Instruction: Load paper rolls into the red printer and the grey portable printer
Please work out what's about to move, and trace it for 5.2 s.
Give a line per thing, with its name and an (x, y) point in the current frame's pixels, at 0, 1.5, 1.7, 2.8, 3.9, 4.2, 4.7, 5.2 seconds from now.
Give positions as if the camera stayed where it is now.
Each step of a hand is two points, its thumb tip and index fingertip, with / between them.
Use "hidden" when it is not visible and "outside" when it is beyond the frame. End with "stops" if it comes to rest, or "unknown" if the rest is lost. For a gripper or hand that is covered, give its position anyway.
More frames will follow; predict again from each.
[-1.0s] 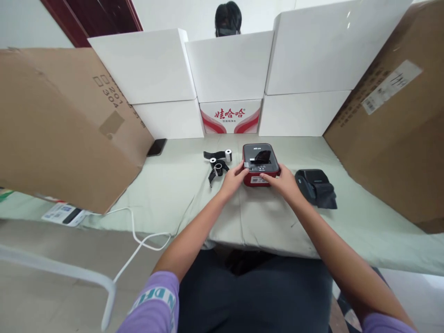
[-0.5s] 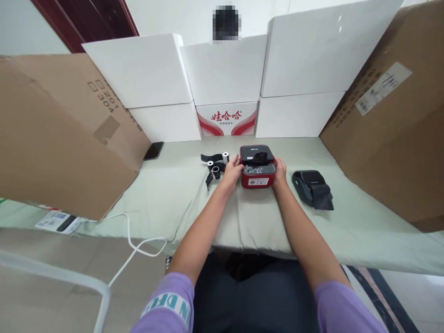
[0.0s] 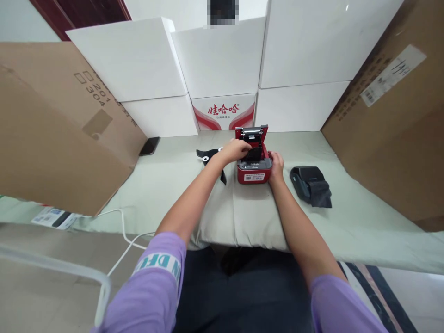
paper roll with black tail: (251, 151) (179, 166) stops
paper roll with black tail: (222, 153) (222, 153) (222, 153) (252, 155) (254, 157) (254, 157) hidden hidden
left hand: (245, 153)/(251, 155) (184, 167)/(175, 164) (207, 151)/(205, 144) (251, 155)/(245, 151) (252, 137)/(254, 130) (254, 168)/(252, 159) (253, 159)/(253, 161) (251, 160)/(253, 152)
right hand: (271, 151)/(269, 153) (269, 151)/(268, 154) (269, 151)/(268, 153) (269, 152)/(267, 154) (269, 154)/(267, 153) (269, 154)/(267, 154) (269, 152)/(267, 153) (268, 150)/(265, 144)

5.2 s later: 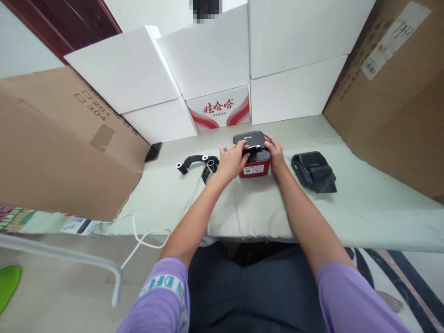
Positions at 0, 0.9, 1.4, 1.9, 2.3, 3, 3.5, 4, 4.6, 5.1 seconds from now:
red printer: (253, 154) (253, 154) (258, 147) (284, 135) stops
grey portable printer: (312, 171) (312, 171) (312, 171) (312, 171) (313, 170) (240, 171) stops
left hand: (247, 153)/(249, 145) (251, 155)/(249, 143) (262, 160)/(243, 134) (290, 146)/(272, 122) (305, 194)/(298, 160) (245, 187)/(237, 162) stops

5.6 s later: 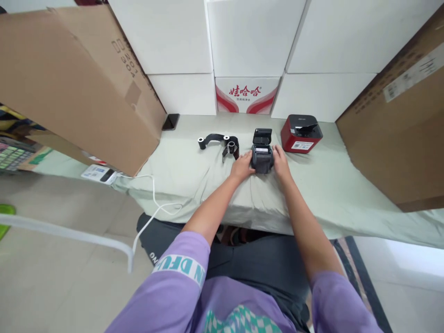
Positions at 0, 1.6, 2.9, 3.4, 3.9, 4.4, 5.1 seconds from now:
paper roll with black tail: (202, 143) (202, 143) (202, 143) (202, 143) (202, 134) (267, 146) (261, 144)
paper roll with black tail: (262, 150) (262, 150) (237, 151) (209, 161) stops

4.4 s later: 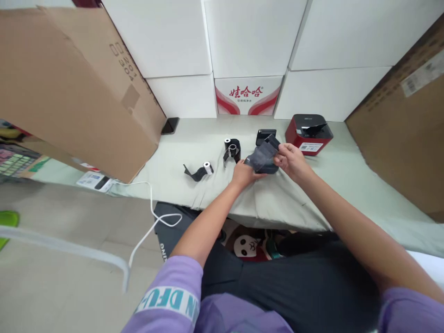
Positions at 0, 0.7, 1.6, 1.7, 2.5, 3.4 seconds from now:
grey portable printer: (266, 151) (265, 156) (267, 160) (267, 160) (267, 159) (325, 168)
left hand: (264, 174)/(256, 160) (265, 174)/(257, 153) (262, 173)/(266, 154) (262, 173)/(266, 155) (262, 173)/(262, 149) (258, 169)/(257, 145)
right hand: (278, 145)/(283, 148) (270, 150)/(270, 146) (271, 148)/(270, 141) (270, 151)/(269, 142) (272, 167)/(271, 155) (313, 176)/(330, 167)

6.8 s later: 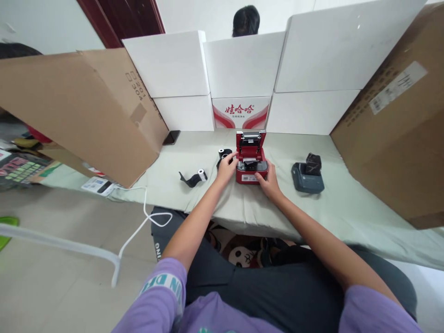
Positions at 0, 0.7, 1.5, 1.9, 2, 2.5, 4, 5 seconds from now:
paper roll with black tail: (250, 162) (242, 146) (195, 148) (196, 157) stops
left hand: (237, 158)/(240, 151) (239, 149)/(241, 140) (204, 148)/(199, 144) (221, 154)/(223, 150) (220, 151)/(221, 146) (222, 135)/(225, 129) (252, 171)/(254, 171) (247, 173)/(235, 156)
right hand: (255, 172)/(263, 158) (255, 172)/(262, 158) (254, 172)/(262, 157) (255, 172)/(262, 157) (254, 172)/(262, 157) (254, 172)/(262, 157) (267, 144)/(260, 141) (257, 170)/(252, 162)

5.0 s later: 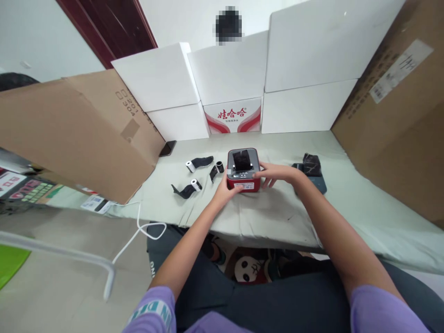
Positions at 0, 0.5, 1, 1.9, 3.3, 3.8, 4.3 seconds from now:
red printer: (243, 170) (270, 135) (286, 143) (281, 144) stops
grey portable printer: (311, 180) (311, 180) (311, 180) (243, 179) stops
left hand: (241, 180)/(229, 162) (273, 147)/(257, 128) (285, 154)/(268, 137) (246, 190)/(234, 166) (247, 195)/(235, 174) stops
right hand: (251, 176)/(246, 167) (279, 145)/(278, 134) (291, 149)/(294, 141) (246, 161)/(242, 164) (247, 177)/(252, 166) (252, 167)/(253, 159) (248, 167)/(248, 167)

